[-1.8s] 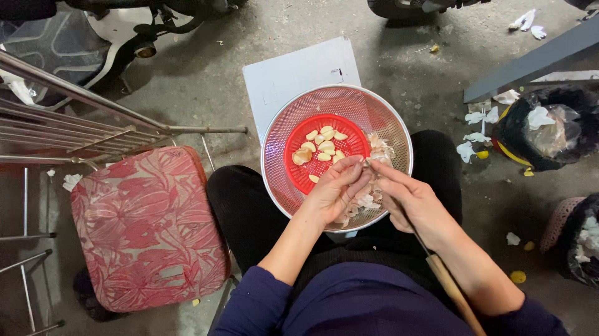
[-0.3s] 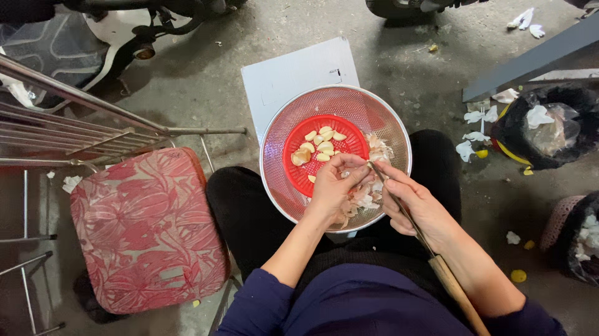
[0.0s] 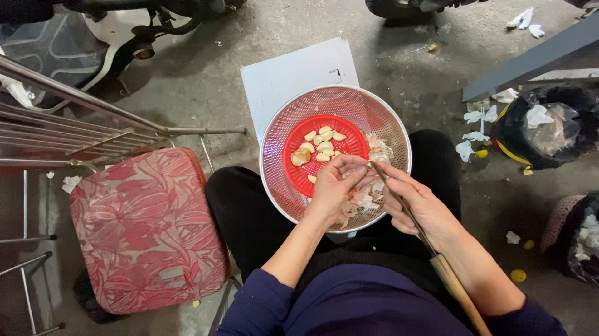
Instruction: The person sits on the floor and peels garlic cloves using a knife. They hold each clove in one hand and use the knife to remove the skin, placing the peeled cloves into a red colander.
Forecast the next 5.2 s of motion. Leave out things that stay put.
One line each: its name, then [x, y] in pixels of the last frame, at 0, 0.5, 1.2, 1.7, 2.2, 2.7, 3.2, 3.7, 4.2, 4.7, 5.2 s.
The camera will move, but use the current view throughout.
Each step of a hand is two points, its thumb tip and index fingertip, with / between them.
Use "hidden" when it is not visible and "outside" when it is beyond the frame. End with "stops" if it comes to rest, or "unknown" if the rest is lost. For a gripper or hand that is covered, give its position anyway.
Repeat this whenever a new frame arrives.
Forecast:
wooden-handled knife: [434, 255] [436, 256] [442, 249] [433, 253] [435, 254] [439, 251] [435, 253] [436, 253] [441, 244] [435, 247] [437, 242]
left hand: [366, 168]/[364, 160] [366, 170]/[363, 162] [366, 164]/[368, 155] [366, 167]/[365, 159] [370, 166]/[365, 158] [364, 168]/[363, 158] [364, 166]/[367, 160] [369, 171]/[366, 158] [367, 171]/[366, 160] [361, 167]/[357, 155] [317, 152]/[319, 145]
right hand: [388, 180]/[375, 162] [389, 182]/[374, 165] [403, 169]/[389, 151] [387, 182]/[375, 159] [388, 180]/[376, 161] [397, 174]/[382, 157] [391, 181]/[379, 161] [393, 180]/[380, 160] [403, 167]/[392, 151] [393, 171]/[382, 154] [404, 164]/[396, 147]

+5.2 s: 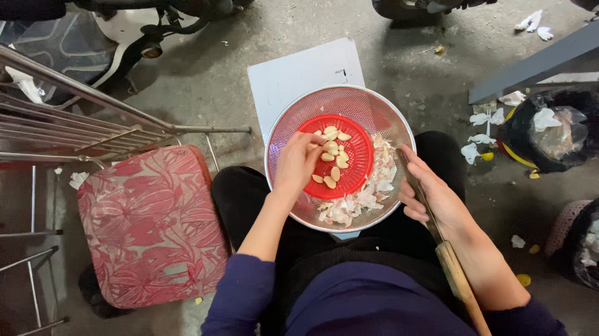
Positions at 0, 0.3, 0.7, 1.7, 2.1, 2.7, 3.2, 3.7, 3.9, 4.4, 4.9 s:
wooden-handled knife: [441, 243] [438, 244] [430, 250] [421, 254] [423, 252] [423, 246] [419, 242] [422, 242] [421, 240] [414, 239] [420, 240]
unpeeled garlic chunk: [315, 159] [320, 162] [328, 165] [343, 185] [350, 178] [353, 175] [353, 173] [355, 172] [355, 171] [346, 171] [355, 168]
left hand: [322, 151]/[324, 144] [307, 155]/[306, 154] [330, 167]/[325, 154] [341, 192]/[338, 179] [317, 152]/[319, 147] [320, 151]/[311, 146] [319, 152]/[319, 149] [314, 147]/[319, 140] [311, 153]/[313, 152] [320, 158]/[318, 148] [318, 147]/[318, 144]
right hand: [409, 164]/[401, 147] [402, 163]/[389, 154] [381, 179]/[372, 157] [364, 187]/[349, 173] [368, 182]/[355, 169] [368, 177]/[356, 163] [368, 172]/[355, 160] [371, 172]/[358, 161] [371, 171]/[357, 161] [362, 169]/[349, 159] [370, 167]/[357, 159]

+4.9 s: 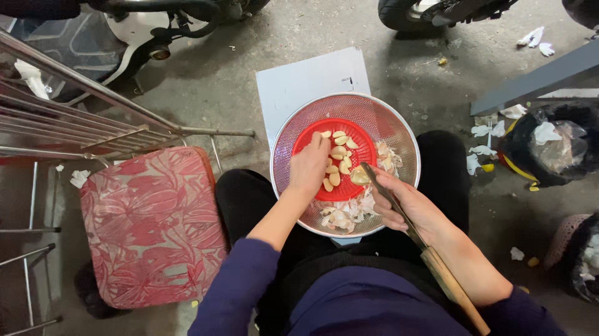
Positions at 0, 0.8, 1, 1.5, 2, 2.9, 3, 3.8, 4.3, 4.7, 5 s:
wooden-handled knife: [424, 248] [407, 247] [401, 248] [402, 245] [403, 245] [419, 245] [419, 246] [435, 247] [432, 251] [432, 254] [444, 251]
unpeeled garlic chunk: [360, 175] [353, 156] stops
slender garlic clove: hidden [329, 166] [333, 166] [334, 169] [335, 175] [356, 170] [357, 170] [365, 167] [372, 165] [370, 167] [375, 166]
left hand: [324, 153]/[324, 150] [330, 172]/[328, 154] [336, 170]/[330, 155] [340, 170]/[335, 164] [346, 172]/[339, 172] [352, 171]/[349, 160] [352, 171]/[348, 162] [361, 166]/[361, 158] [371, 168]/[373, 156] [382, 171]/[373, 156] [374, 167]/[369, 156]
right hand: [376, 175]/[362, 166] [351, 186]/[352, 156] [350, 187]/[350, 157] [349, 186]/[345, 160] [351, 184]/[346, 166] [377, 173]/[367, 172] [377, 174]/[367, 172] [401, 169]/[388, 158] [391, 177]/[376, 162] [391, 180]/[378, 162] [413, 171]/[397, 155]

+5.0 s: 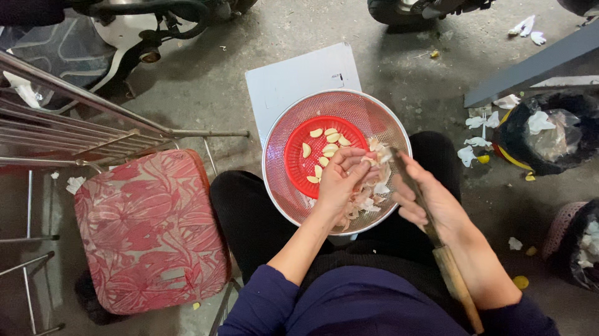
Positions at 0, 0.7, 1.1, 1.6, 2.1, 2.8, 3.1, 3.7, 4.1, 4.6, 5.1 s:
wooden-handled knife: [438, 245] [429, 250] [435, 246] [436, 241] [431, 242] [433, 244] [424, 244] [406, 243] stops
unpeeled garlic chunk: [346, 152] [346, 152] [346, 152] [346, 152] [346, 152] [342, 157] [341, 160] [347, 165] [347, 165] [349, 171] [351, 179]
slender garlic clove: [368, 161] [368, 164] [373, 164] [362, 161] [330, 158] hidden hidden hidden hidden hidden hidden
left hand: [366, 162]/[362, 152] [369, 167]/[367, 155] [371, 166]/[369, 154] [360, 162]/[359, 151] [325, 157]/[326, 149] [351, 153]/[354, 149] [341, 153]/[344, 145] [347, 167]/[348, 155] [349, 168]/[348, 158] [347, 176]/[347, 167] [358, 184]/[353, 173]
right hand: [405, 166]/[390, 150] [387, 181]/[375, 161] [397, 169]/[382, 159] [402, 167]/[397, 149] [396, 171]/[395, 150] [398, 172]/[395, 149] [381, 177]/[382, 149] [350, 187]/[352, 154] [349, 186]/[349, 156] [354, 185]/[353, 166] [361, 179]/[362, 171]

